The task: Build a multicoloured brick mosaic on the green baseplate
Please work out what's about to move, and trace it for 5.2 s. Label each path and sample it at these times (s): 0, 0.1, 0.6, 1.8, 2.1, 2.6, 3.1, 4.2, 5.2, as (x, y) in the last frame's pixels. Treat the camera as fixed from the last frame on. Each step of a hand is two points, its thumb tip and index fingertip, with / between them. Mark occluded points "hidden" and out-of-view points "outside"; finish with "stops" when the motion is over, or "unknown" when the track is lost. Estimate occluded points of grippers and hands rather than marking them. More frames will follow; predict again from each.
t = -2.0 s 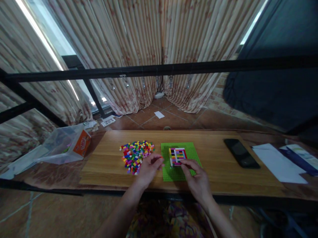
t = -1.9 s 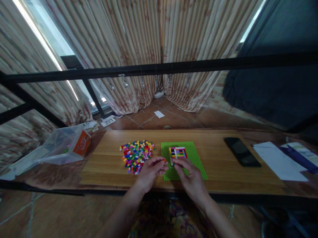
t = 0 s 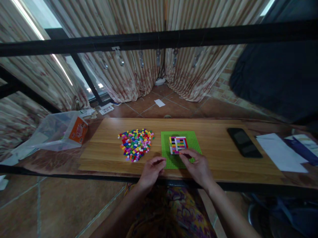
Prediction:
left hand: (168, 162)/(167, 161) (168, 161)/(167, 159) (175, 160)/(176, 152) (171, 158)/(171, 156) (169, 156)/(167, 155) (172, 151)/(175, 151) (171, 151)/(174, 149) (167, 148)/(167, 151) (136, 161)/(137, 160)
right hand: (181, 155)/(178, 155) (178, 152)/(175, 151) (177, 149)/(175, 149) (185, 148)/(182, 146) (193, 150)/(190, 150) (192, 153)/(188, 152) (189, 149)/(185, 148) (190, 150)/(188, 145) (190, 151)/(187, 148)

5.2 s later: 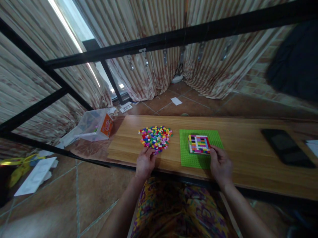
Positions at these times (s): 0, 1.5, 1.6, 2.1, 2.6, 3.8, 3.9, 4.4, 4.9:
small purple brick: hidden (182, 163) (183, 163) (201, 173) (194, 154) (193, 145) hidden hidden hidden
left hand: (155, 155)/(156, 154) (185, 163)/(183, 165) (183, 161)/(182, 164) (165, 148)/(166, 148) (189, 157)/(193, 154) (190, 150)/(193, 149) (190, 150)/(192, 147) (188, 153)/(191, 143) (150, 155)/(150, 150)
right hand: (212, 150)/(209, 147) (185, 161)/(183, 167) (186, 161)/(183, 166) (202, 167)/(198, 163) (196, 157)/(194, 156) (196, 145)/(205, 137) (195, 145)/(205, 137) (195, 146)/(203, 138) (208, 149)/(212, 143)

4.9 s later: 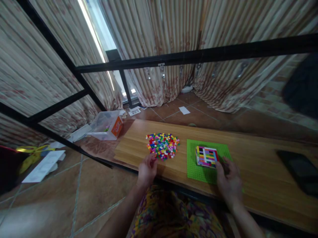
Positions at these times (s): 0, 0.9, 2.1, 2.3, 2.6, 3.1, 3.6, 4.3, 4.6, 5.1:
small orange brick: hidden hidden (191, 172) (188, 169) (186, 169) (184, 167) (183, 165) hidden hidden hidden
left hand: (156, 161)/(156, 155) (153, 159)/(153, 153) (193, 174)/(191, 174) (190, 171)/(188, 172) (186, 170)/(185, 171) (186, 171)/(185, 172) (186, 166)/(183, 167) (190, 172)/(188, 172) (193, 170)/(195, 159) (197, 172)/(200, 158)
right hand: (218, 164)/(222, 158) (220, 164)/(222, 159) (194, 173)/(189, 174) (205, 164)/(201, 164) (201, 156)/(199, 157) (202, 154)/(200, 156) (202, 153)/(200, 155) (201, 165)/(198, 165) (202, 158)/(199, 159) (201, 156)/(199, 158)

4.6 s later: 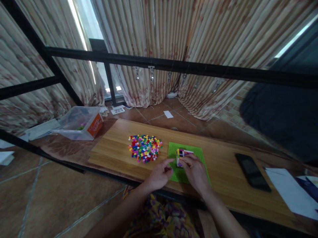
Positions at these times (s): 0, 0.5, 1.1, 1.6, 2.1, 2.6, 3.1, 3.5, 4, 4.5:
left hand: (172, 172)/(175, 162) (176, 174)/(179, 161) (179, 179)/(182, 164) (175, 170)/(179, 163) (176, 164)/(177, 164) (151, 167)/(154, 167) (146, 166)/(150, 162) (152, 168)/(155, 162) (179, 178)/(180, 162) (179, 179)/(181, 163)
right hand: (181, 160)/(178, 162) (180, 159)/(179, 161) (183, 159)/(181, 161) (184, 158)/(182, 159) (194, 163)/(192, 164) (166, 171)/(162, 172) (157, 158)/(153, 158) (173, 164)/(170, 165) (181, 162)/(179, 164) (185, 163)/(181, 162)

